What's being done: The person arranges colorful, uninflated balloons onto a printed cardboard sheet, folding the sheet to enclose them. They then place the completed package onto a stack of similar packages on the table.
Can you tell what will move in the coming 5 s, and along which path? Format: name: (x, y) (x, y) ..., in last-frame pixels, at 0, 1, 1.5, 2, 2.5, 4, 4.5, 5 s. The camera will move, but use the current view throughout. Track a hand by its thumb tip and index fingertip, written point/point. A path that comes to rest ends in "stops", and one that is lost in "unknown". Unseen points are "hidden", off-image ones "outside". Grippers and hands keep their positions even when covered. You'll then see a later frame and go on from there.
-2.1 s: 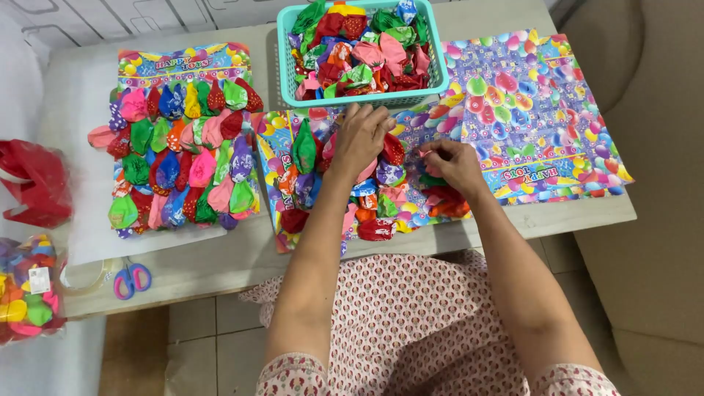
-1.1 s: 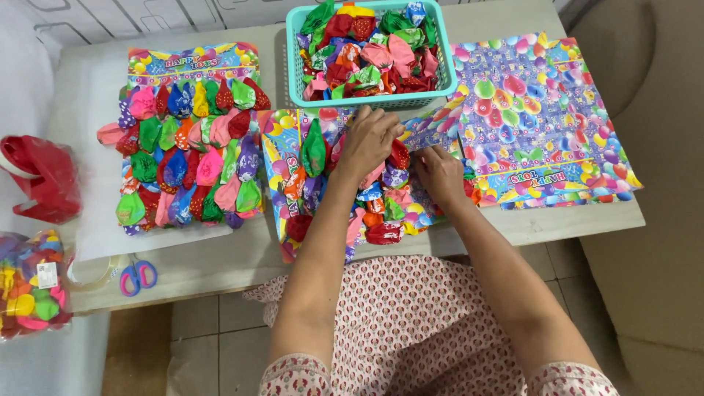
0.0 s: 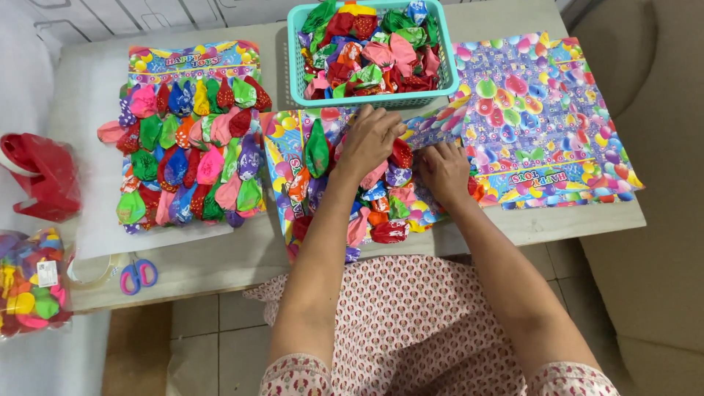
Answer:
pink balloon: hidden (423, 165) (432, 161) (437, 163) stops
bunch of red, pink and orange balloons: (403, 61) (403, 61) (403, 61) (403, 61) (403, 61) (403, 61) (400, 67) (410, 24)
left hand: (404, 127)/(395, 132) (396, 123)/(385, 129) (397, 124)/(385, 129) (383, 135)/(388, 108) (376, 157)/(371, 135) (373, 153)/(375, 131) (374, 170)/(384, 138) (376, 164)/(381, 135)
right hand: (421, 159)/(423, 155) (417, 167)/(422, 161) (435, 160)/(435, 154) (477, 127)/(471, 124) (488, 120)/(470, 122) (458, 66)/(453, 65) (400, 87)/(410, 76) (423, 4)/(426, 2)

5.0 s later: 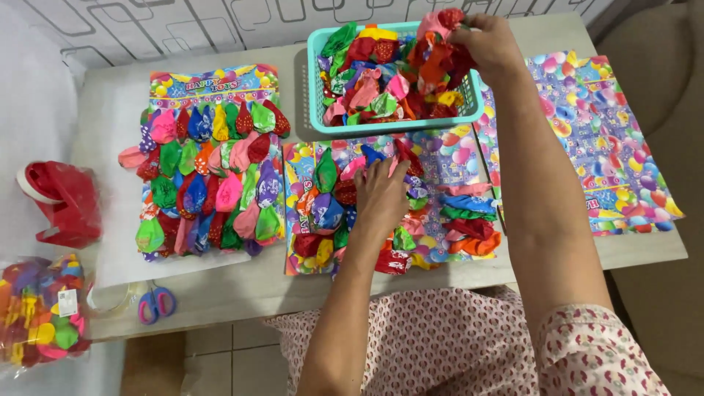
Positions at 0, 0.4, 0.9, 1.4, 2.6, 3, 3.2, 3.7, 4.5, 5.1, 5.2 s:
light green balloon: hidden hidden hidden (433, 49) (465, 177) (470, 174) (471, 170) (467, 181) (441, 186) stops
bunch of red, pink and orange balloons: (437, 49) (424, 74) stops
left hand: (400, 192)/(405, 162) (401, 195)/(407, 162) (396, 197)/(409, 163) (401, 190)/(405, 160) (407, 193)/(399, 181) (410, 170)/(419, 153) (421, 161)/(417, 139) (421, 157)/(414, 143) (419, 154)/(421, 146) stops
right hand: (451, 30)/(453, 27) (457, 64)/(458, 61) (435, 87)/(434, 91) (427, 53)/(445, 62) (461, 186)/(457, 172) (457, 175)/(461, 166) (459, 171)/(456, 160) (452, 183)/(451, 170) (436, 183)/(438, 179) (437, 181)/(443, 180) (439, 180)/(444, 178)

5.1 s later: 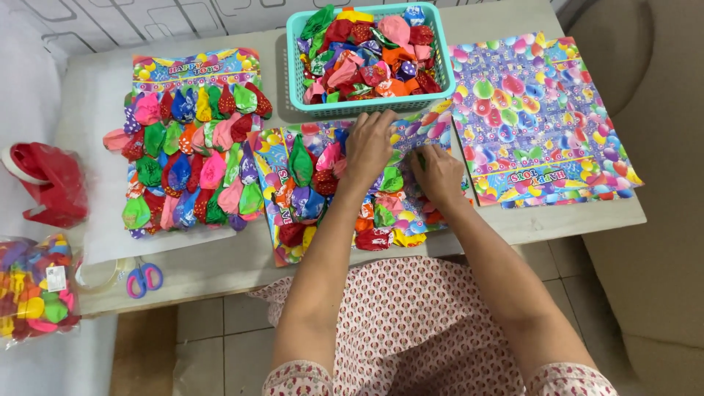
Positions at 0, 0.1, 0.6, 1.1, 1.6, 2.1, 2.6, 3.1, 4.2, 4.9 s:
light green balloon: (419, 160) (420, 158) (416, 159) (414, 161) (414, 159) (419, 158) (423, 157) (426, 154) (435, 163) (435, 163)
left hand: (394, 129)/(396, 123) (394, 130)/(395, 122) (395, 130)/(396, 123) (397, 132)/(400, 125) (398, 131)/(402, 125) (397, 131)/(400, 125) (400, 131)/(405, 125) (398, 127)/(405, 121) (381, 151)/(385, 128) (382, 155)/(389, 135)
right hand: (413, 155)/(418, 154) (415, 154)/(419, 152) (410, 154)/(414, 151) (407, 155)/(411, 152) (408, 152)/(411, 150) (410, 152)/(413, 148) (412, 152)/(420, 142) (418, 161)/(426, 139) (446, 147)/(451, 128) (458, 114)/(452, 106)

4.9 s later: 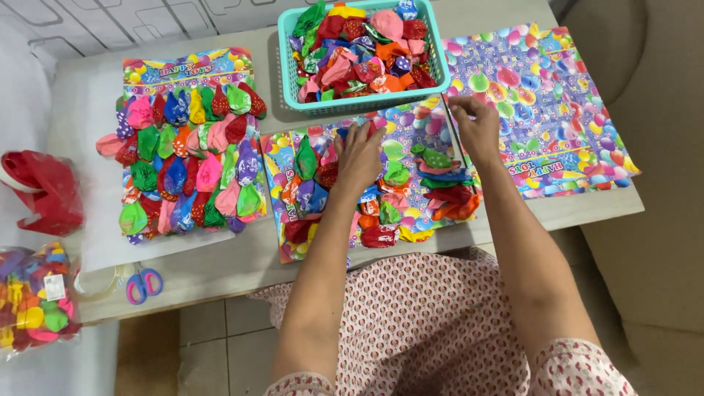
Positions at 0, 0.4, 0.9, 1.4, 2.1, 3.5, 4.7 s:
orange printed balloon: hidden hidden (420, 55) (425, 115) (430, 45) hidden (421, 152)
left hand: (379, 151)/(385, 131) (375, 154)/(383, 130) (373, 154)/(384, 130) (385, 158)/(387, 138) (376, 154)/(384, 132) (393, 126)/(394, 116) (389, 128)/(398, 119)
right hand: (454, 108)/(448, 100) (414, 76)/(406, 73) (421, 50)/(425, 54) (429, 119)/(431, 116) (424, 49)/(426, 41) (419, 142)/(421, 137) (410, 145)/(410, 140)

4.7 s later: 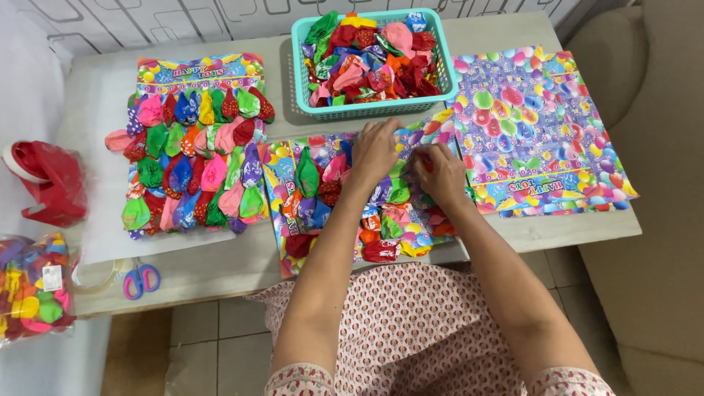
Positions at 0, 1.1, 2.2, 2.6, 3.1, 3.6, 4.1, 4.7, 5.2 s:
red polka-dot balloon: hidden hidden hidden (417, 78) (423, 93) (434, 150) (446, 149) (436, 157) (420, 171)
left hand: (394, 138)/(404, 130) (396, 141)/(407, 119) (346, 125)/(340, 106) (347, 123)/(346, 107) (364, 132)/(360, 113) (384, 154)/(385, 137) (399, 143)/(398, 118) (403, 151)/(401, 139) (400, 152)/(397, 140)
right hand: (414, 156)/(415, 151) (451, 136)/(461, 118) (471, 117)/(465, 106) (415, 90)/(416, 94) (434, 85)/(436, 82) (456, 175)/(443, 159) (446, 145)/(453, 143) (419, 157)/(422, 147) (417, 158)/(414, 154)

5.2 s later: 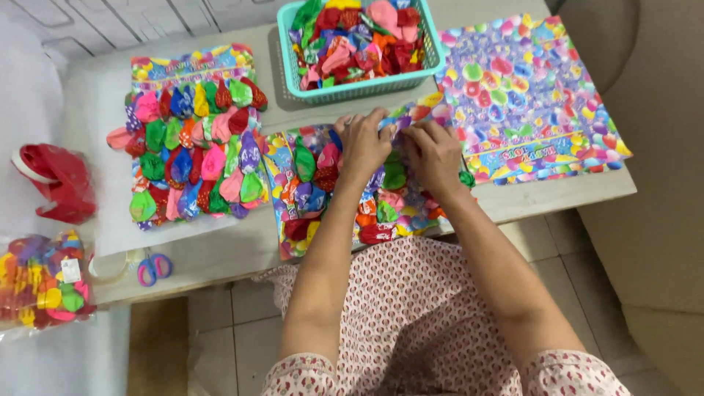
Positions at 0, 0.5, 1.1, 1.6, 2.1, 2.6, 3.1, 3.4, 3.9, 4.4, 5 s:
red polka-dot balloon: (411, 146) (413, 143) (413, 140) (415, 141) (419, 139) (416, 137) (415, 139) (412, 141) (417, 143) (423, 138) (433, 152)
right hand: (408, 134)/(404, 131) (407, 133)/(406, 129) (405, 131)/(406, 127) (405, 132)/(406, 130) (410, 129)/(411, 127) (401, 131)/(405, 124) (409, 129)/(409, 123) (403, 143)/(403, 126) (424, 135)/(415, 129) (410, 131)/(413, 127) (445, 118)/(443, 114)

